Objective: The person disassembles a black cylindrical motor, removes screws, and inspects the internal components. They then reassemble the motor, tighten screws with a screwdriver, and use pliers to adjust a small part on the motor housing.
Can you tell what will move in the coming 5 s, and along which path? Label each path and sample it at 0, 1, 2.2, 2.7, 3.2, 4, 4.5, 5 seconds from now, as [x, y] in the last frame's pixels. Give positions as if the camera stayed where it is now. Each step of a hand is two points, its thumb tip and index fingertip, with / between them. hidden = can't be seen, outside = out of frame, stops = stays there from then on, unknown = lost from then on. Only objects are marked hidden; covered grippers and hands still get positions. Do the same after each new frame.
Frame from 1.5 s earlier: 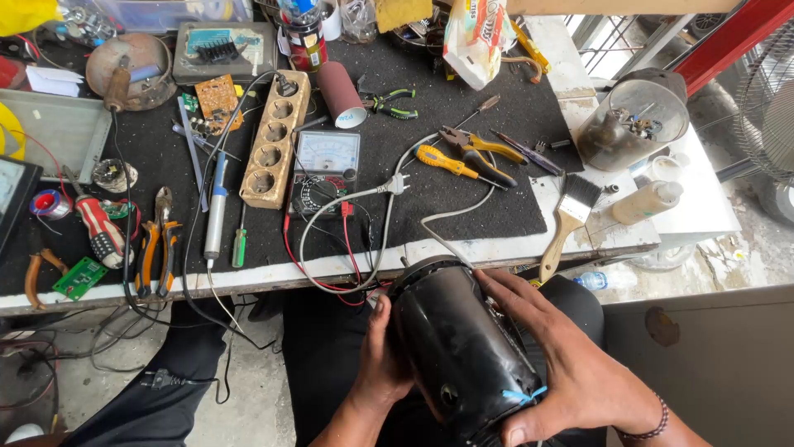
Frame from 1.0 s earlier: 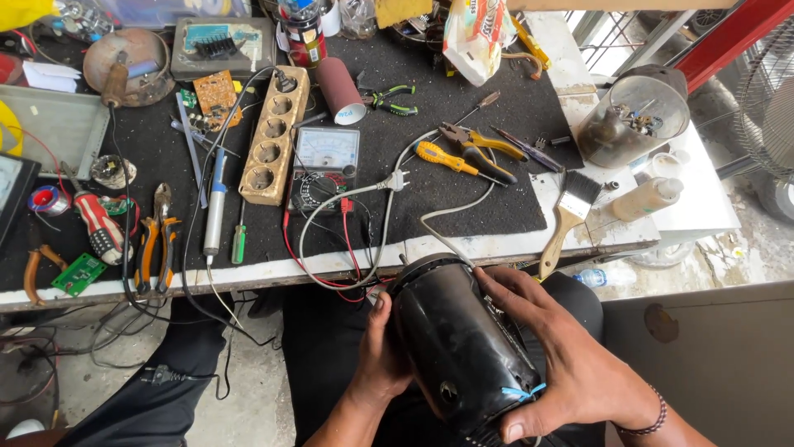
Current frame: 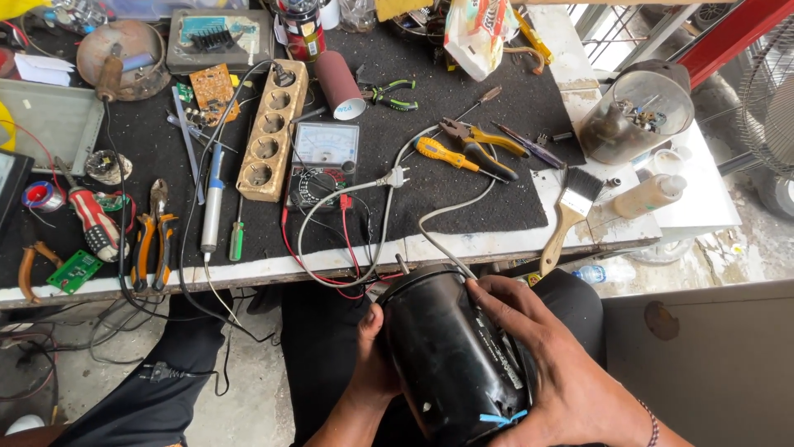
black fan motor with neck bracket: [454, 355] [446, 323] [508, 270] [518, 232] [539, 224] [534, 227] [515, 214] [500, 192]
left hand: [376, 305]/[428, 301] [374, 277]/[412, 258] [422, 246]/[444, 231] [437, 235]/[446, 196] [485, 282]/[495, 233] [516, 299]/[474, 232] [511, 273]/[447, 205] [518, 240]/[443, 192]
right hand: outside/[462, 285] [491, 380]/[466, 314] [528, 326]/[562, 225] [549, 247]/[575, 152] [619, 220]/[570, 162] [601, 230]/[550, 201] [585, 220]/[544, 192] [577, 202]/[546, 169]

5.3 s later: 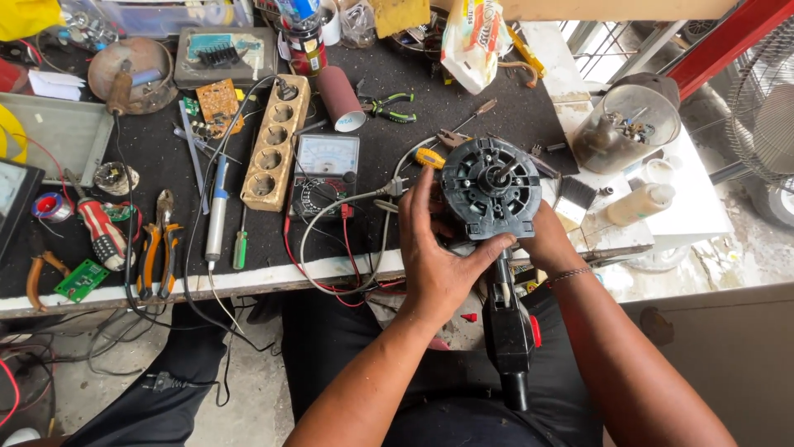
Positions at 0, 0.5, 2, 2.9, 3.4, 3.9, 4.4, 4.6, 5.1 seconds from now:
black fan motor with neck bracket: [490, 194] [502, 187] [487, 172] [481, 165] [483, 166] [482, 164] stops
purple-handled screwdriver: [541, 165] hidden [555, 164] [603, 164] [543, 208] [530, 202] [528, 195] [527, 196] [526, 189]
left hand: [514, 241]/[430, 171] [490, 243]/[479, 157] [482, 218]/[467, 157] [477, 208]/[460, 156] [481, 211]/[463, 156] [480, 210]/[461, 156] [483, 211]/[464, 152] [482, 211]/[464, 152] [476, 203]/[459, 151]
right hand: [555, 194]/[531, 158] [522, 189]/[549, 140] [559, 189]/[566, 178] [614, 207]/[600, 209] [566, 257]/[547, 210] [543, 244]/[538, 210] [544, 230]/[532, 201] [542, 230]/[529, 202] [551, 241]/[530, 202]

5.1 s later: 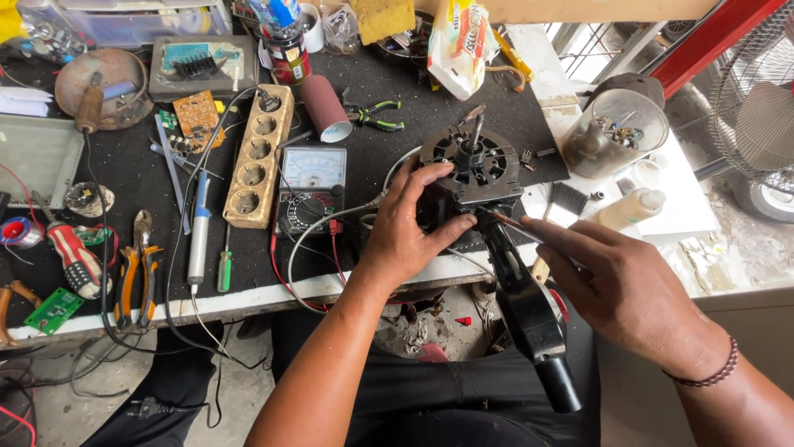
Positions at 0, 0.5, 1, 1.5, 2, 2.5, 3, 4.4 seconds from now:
purple-handled screwdriver: [521, 230] [515, 235] [504, 231] stops
right hand: [546, 259]/[523, 220] [535, 257]/[508, 220] [528, 252]/[504, 222] [526, 249]/[504, 229] [528, 248]/[504, 227] [529, 248]/[503, 230] [531, 245]/[501, 228] [524, 250]/[502, 226]

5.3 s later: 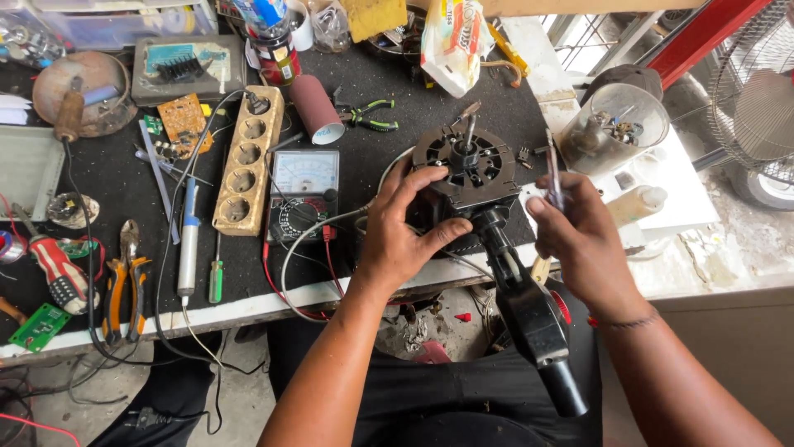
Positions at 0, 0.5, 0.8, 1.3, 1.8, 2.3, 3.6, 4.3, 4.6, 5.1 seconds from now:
black fan motor with neck bracket: [463, 178] [473, 186] [487, 198] [486, 201] [483, 209] [485, 233] [433, 121] [498, 185] [463, 205] [454, 213]
purple-handled screwdriver: [553, 180] [540, 186] [551, 204] [548, 214] [535, 263] hidden [507, 176] [579, 198] [531, 206] [518, 212]
left hand: [472, 227]/[444, 167] [475, 236]/[456, 184] [481, 252]/[444, 176] [501, 259]/[440, 172] [495, 267]/[436, 179] [481, 284]/[427, 196] [487, 209]/[320, 80] [468, 201]/[489, 209] [430, 234]/[462, 257] [391, 227]/[449, 248]
right hand: [535, 204]/[537, 185] [514, 211]/[527, 195] [522, 226]/[533, 208] [522, 234]/[528, 216] [514, 270]/[505, 271] [476, 306]/[479, 280] [431, 195]/[462, 174] [587, 159]/[541, 176] [536, 206]/[506, 187] [512, 216]/[493, 166]

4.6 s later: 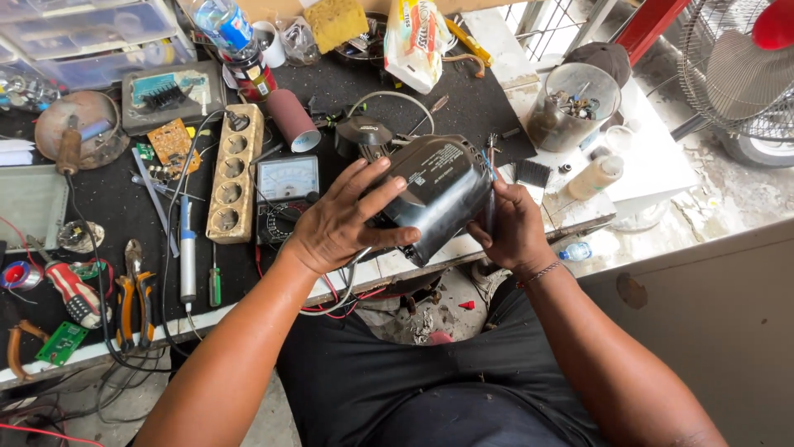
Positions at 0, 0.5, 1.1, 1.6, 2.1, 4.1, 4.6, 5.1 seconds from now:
black fan motor with neck bracket: [429, 192] [422, 200] [404, 205] [398, 210] stops
purple-handled screwdriver: [490, 186] [474, 194] [493, 185] [466, 224] [457, 231] stops
left hand: [402, 222]/[424, 237] [367, 220]/[417, 232] [412, 272]/[380, 218] [406, 268]/[363, 220] [403, 269]/[361, 223] [404, 270]/[362, 223] [409, 271]/[365, 219] [411, 269]/[361, 215]
right hand: [499, 186]/[472, 173] [474, 197]/[457, 154] [493, 203]/[493, 182] [454, 221]/[453, 193] [544, 321]/[565, 287] [669, 324]/[688, 360] [458, 255]/[464, 219] [420, 257]/[429, 206]

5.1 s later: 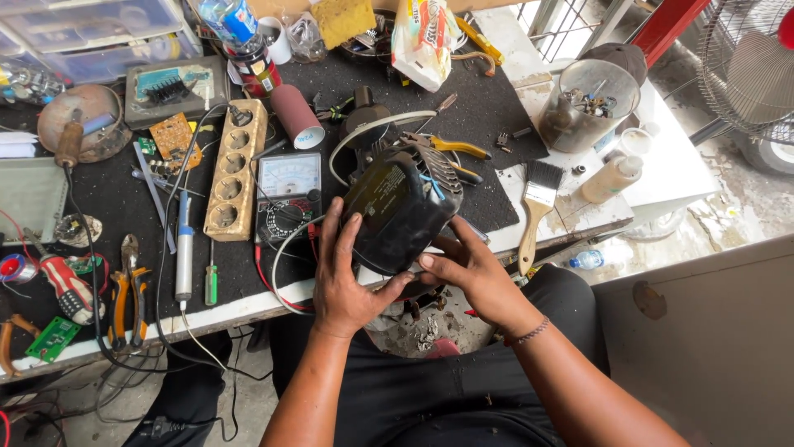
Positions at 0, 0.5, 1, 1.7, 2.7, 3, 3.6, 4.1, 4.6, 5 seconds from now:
black fan motor with neck bracket: [399, 209] [390, 194] [330, 152] [373, 190] [419, 190] [418, 192] [425, 187] [444, 182] [450, 177] [449, 169]
small black cylindrical part: [521, 133] [521, 133] [521, 133] hidden [506, 185] [492, 190] [493, 196] [513, 202] [518, 208] [500, 228]
left hand: [410, 271]/[358, 212] [415, 252]/[345, 205] [383, 215]/[281, 173] [412, 241]/[319, 199] [432, 254]/[384, 193] [431, 258]/[383, 193] [438, 253]/[388, 186] [453, 250]/[416, 180] [466, 245]/[435, 173] [507, 251]/[500, 208]
right hand: [420, 258]/[431, 205] [401, 258]/[426, 184] [489, 207]/[491, 190] [523, 142]/[516, 137] [504, 199]/[504, 180] [500, 203]/[500, 188] [501, 203]/[504, 192] [514, 206]/[515, 186] [529, 213]/[524, 192] [510, 248]/[507, 207]

